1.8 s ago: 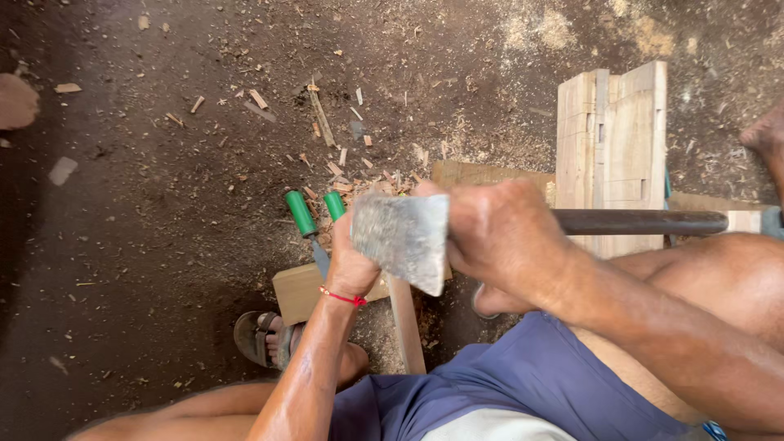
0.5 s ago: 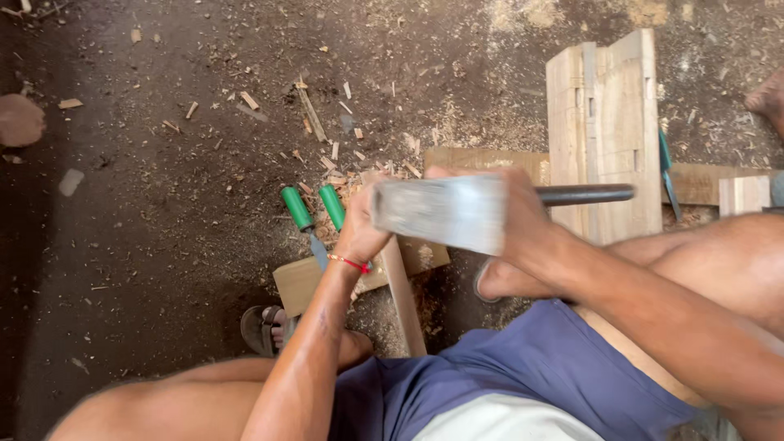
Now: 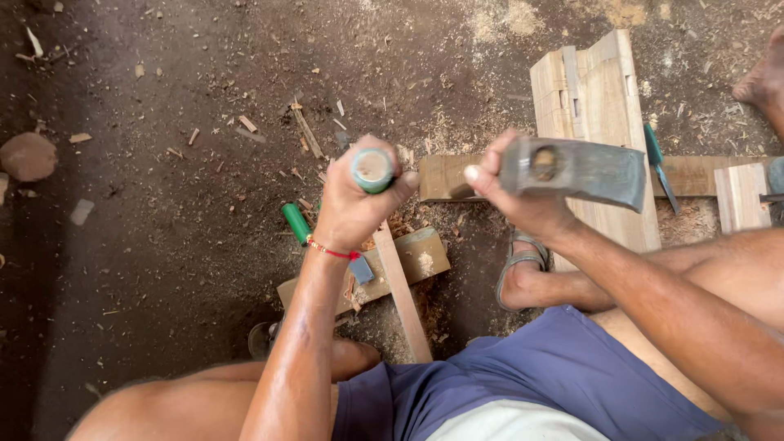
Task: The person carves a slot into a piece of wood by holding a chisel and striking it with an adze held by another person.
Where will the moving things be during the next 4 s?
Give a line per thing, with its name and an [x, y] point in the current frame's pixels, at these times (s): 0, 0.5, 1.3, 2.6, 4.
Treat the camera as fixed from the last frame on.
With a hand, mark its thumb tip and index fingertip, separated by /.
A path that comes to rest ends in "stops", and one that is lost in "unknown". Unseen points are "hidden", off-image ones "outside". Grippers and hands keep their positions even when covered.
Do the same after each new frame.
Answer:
adze with steel head and dark wooden handle: [566, 172] [600, 144] [599, 137] [602, 133] [456, 203]
green-handled chisel with narrow blade: [371, 172] [457, 166] [463, 166] [457, 159] hidden
left hand: [416, 179]/[393, 176] [469, 193]/[469, 157] [477, 194]/[475, 153] [471, 184]/[469, 138] [440, 214]/[440, 171]
right hand: [472, 170]/[491, 171] [512, 148]/[532, 140] [512, 139]/[531, 134] [512, 140]/[526, 142] [448, 207]/[448, 191]

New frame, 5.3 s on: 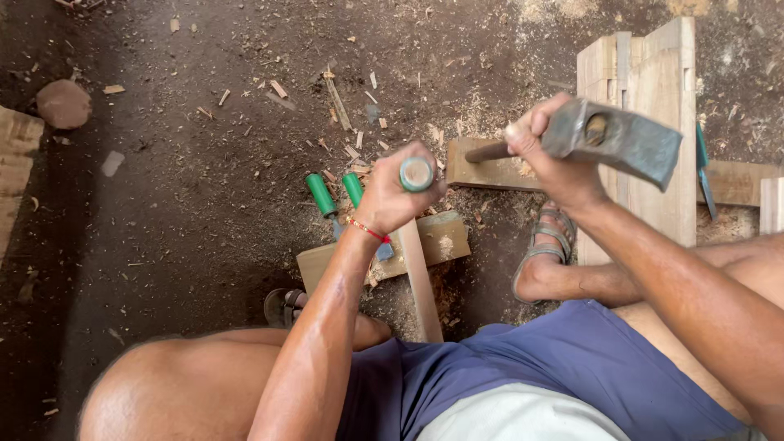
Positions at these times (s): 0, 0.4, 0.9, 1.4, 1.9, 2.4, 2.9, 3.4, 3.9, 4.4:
adze with steel head and dark wooden handle: [606, 140] [631, 101] [633, 114] [632, 109] [630, 96] [635, 76] [648, 55] [653, 50] [638, 51] [623, 65]
green-handled chisel with narrow blade: [413, 175] [371, 118] [323, 150] [351, 161] [346, 149] stops
green-handled chisel with wide blade: [355, 192] [355, 192] [355, 192] [355, 192] [375, 170] [385, 155] [384, 160] [381, 151] [415, 183] [414, 185]
left hand: [444, 187]/[433, 176] [405, 106]/[380, 93] [315, 125]/[284, 109] [350, 137]/[315, 119] [371, 180]/[340, 158] [368, 134]/[350, 121] [428, 167]/[419, 124] [439, 154]/[431, 130] [437, 206]/[458, 177] [432, 207]/[458, 176]
right hand: [511, 131]/[530, 129] [535, 104]/[558, 105] [544, 102]/[564, 105] [540, 98]/[563, 98] [538, 92]/[561, 89] [544, 85]/[562, 80] [548, 73]/[569, 61] [550, 72]/[569, 60] [538, 74]/[556, 64] [522, 85]/[538, 74]

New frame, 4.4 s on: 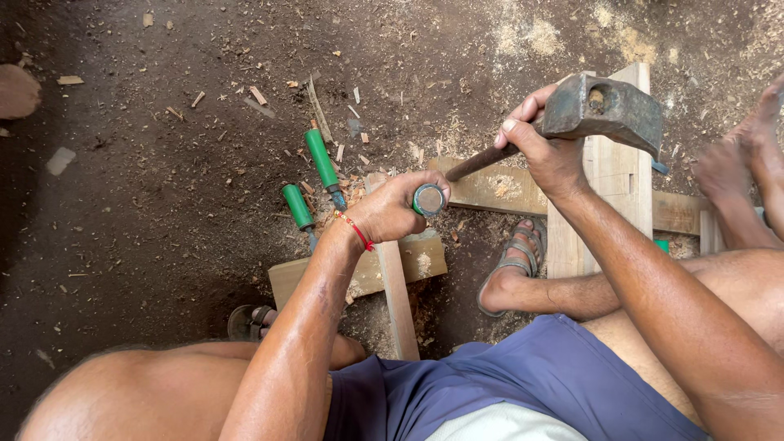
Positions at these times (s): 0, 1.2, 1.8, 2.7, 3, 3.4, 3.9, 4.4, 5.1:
adze with steel head and dark wooden handle: [600, 113] [595, 111] [530, 172] [445, 207] [483, 209] [460, 214] [417, 217] [614, 224] [586, 199]
green-handled chisel with wide blade: [426, 201] [422, 201] [418, 202] [406, 206] [402, 207] [413, 204] [427, 200] [442, 196] [428, 201]
left hand: [419, 229]/[446, 201] [417, 228]/[440, 203] [417, 227]/[432, 208] [428, 227]/[435, 206] [421, 228]/[433, 193] [418, 230]/[427, 206] [416, 223]/[414, 207] [441, 219]/[460, 194] [430, 223]/[450, 202]
right hand: [511, 121]/[526, 113] [505, 122]/[522, 113] [464, 206]/[465, 173] [457, 226]/[446, 208] [451, 226]/[441, 202] [447, 230]/[440, 203] [436, 228]/[428, 193] [504, 198]/[523, 194] [495, 209]/[503, 205]

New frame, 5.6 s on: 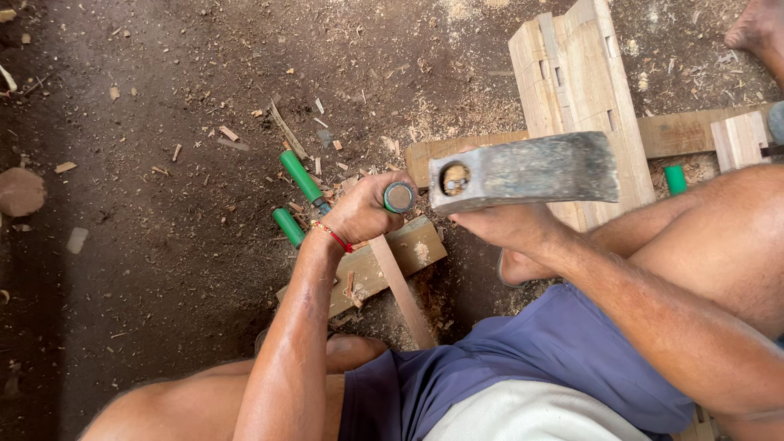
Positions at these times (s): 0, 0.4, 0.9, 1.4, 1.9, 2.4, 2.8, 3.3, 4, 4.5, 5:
adze with steel head and dark wooden handle: [521, 173] [428, 195] [438, 201] [394, 218] [434, 201] [528, 152] [523, 125] [501, 149] [413, 214] [397, 226] [503, 145]
green-handled chisel with wide blade: [397, 198] [377, 204] hidden hidden hidden [386, 196] [387, 202] [385, 207] hidden hidden [382, 188]
left hand: [400, 224]/[415, 200] [404, 223]/[412, 196] [399, 222]/[402, 208] [396, 227]/[400, 210] [395, 213]/[390, 185] [395, 218]/[397, 190] [396, 225]/[400, 200] [394, 229]/[400, 205] [404, 242]/[407, 209] [401, 239]/[399, 219] [399, 211]/[399, 187]
right hand: [449, 212]/[446, 189] [429, 211]/[419, 189] [400, 213]/[386, 191] [394, 223]/[401, 208] [389, 201]/[393, 178] [426, 188]/[437, 166] [434, 181]/[442, 163] [424, 196]/[424, 174] [390, 214]/[399, 207] [393, 211]/[392, 206] [419, 180]/[425, 155]

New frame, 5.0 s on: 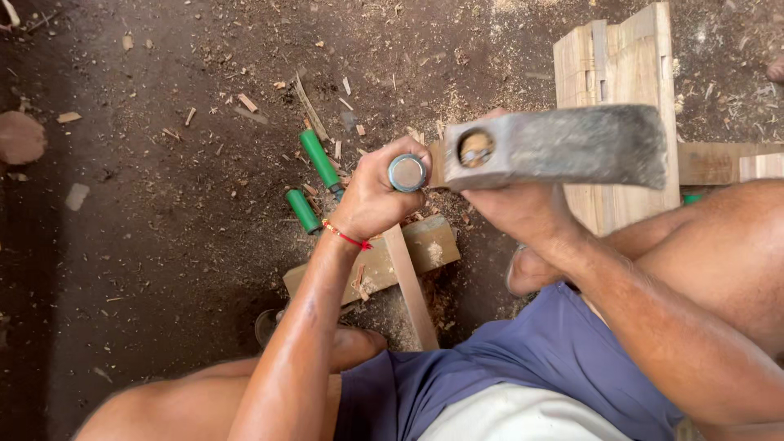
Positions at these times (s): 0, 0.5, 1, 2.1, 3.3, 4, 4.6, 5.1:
adze with steel head and dark wooden handle: [551, 147] [543, 134] [457, 188] [552, 142] [580, 119] [575, 117] [567, 124] [505, 154]
green-handled chisel with wide blade: [407, 174] [408, 197] hidden [360, 155] [357, 219] [363, 222] [363, 223] [365, 229]
left hand: [422, 200]/[426, 176] [417, 217]/[425, 195] [419, 218]/[428, 192] [395, 157]/[374, 133] [384, 227]/[378, 215] [389, 231]/[382, 218] stops
right hand: [453, 173]/[463, 147] [450, 182]/[459, 165] [423, 212]/[427, 187] [455, 144]/[476, 140] [487, 115]/[499, 119] [482, 116]/[494, 121] [476, 122]/[489, 124] [427, 178]/[443, 156]

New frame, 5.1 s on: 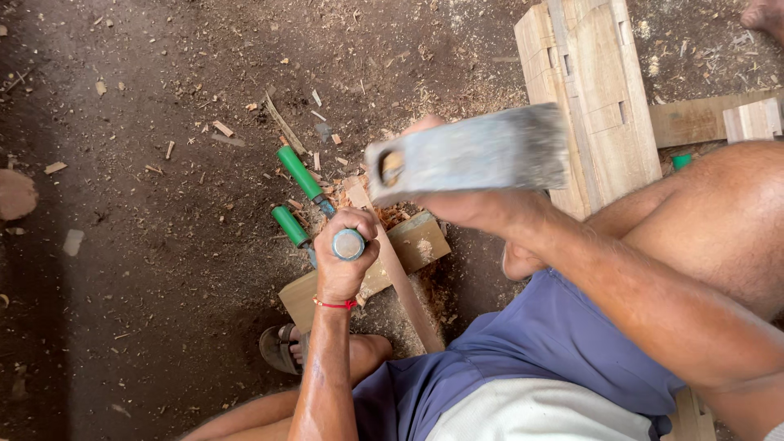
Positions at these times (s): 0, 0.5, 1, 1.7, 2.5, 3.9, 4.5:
adze with steel head and dark wooden handle: [468, 156] [368, 234] [385, 226] [397, 239] [462, 198] [570, 136] [544, 153]
green-handled chisel with wide blade: [348, 244] hidden hidden hidden [317, 217] [342, 251] [340, 251]
left hand: [378, 242]/[366, 235] [378, 226]/[370, 220] [383, 225]/[372, 203] [387, 222]/[379, 204] [356, 213]/[343, 189] [368, 251]/[358, 242] [368, 251]/[358, 243]
right hand: [394, 189]/[407, 166] [376, 224]/[386, 209] [391, 224]/[392, 215] [388, 249]/[394, 226] [393, 220]/[408, 186] [426, 178]/[445, 154] [413, 196]/[426, 165]

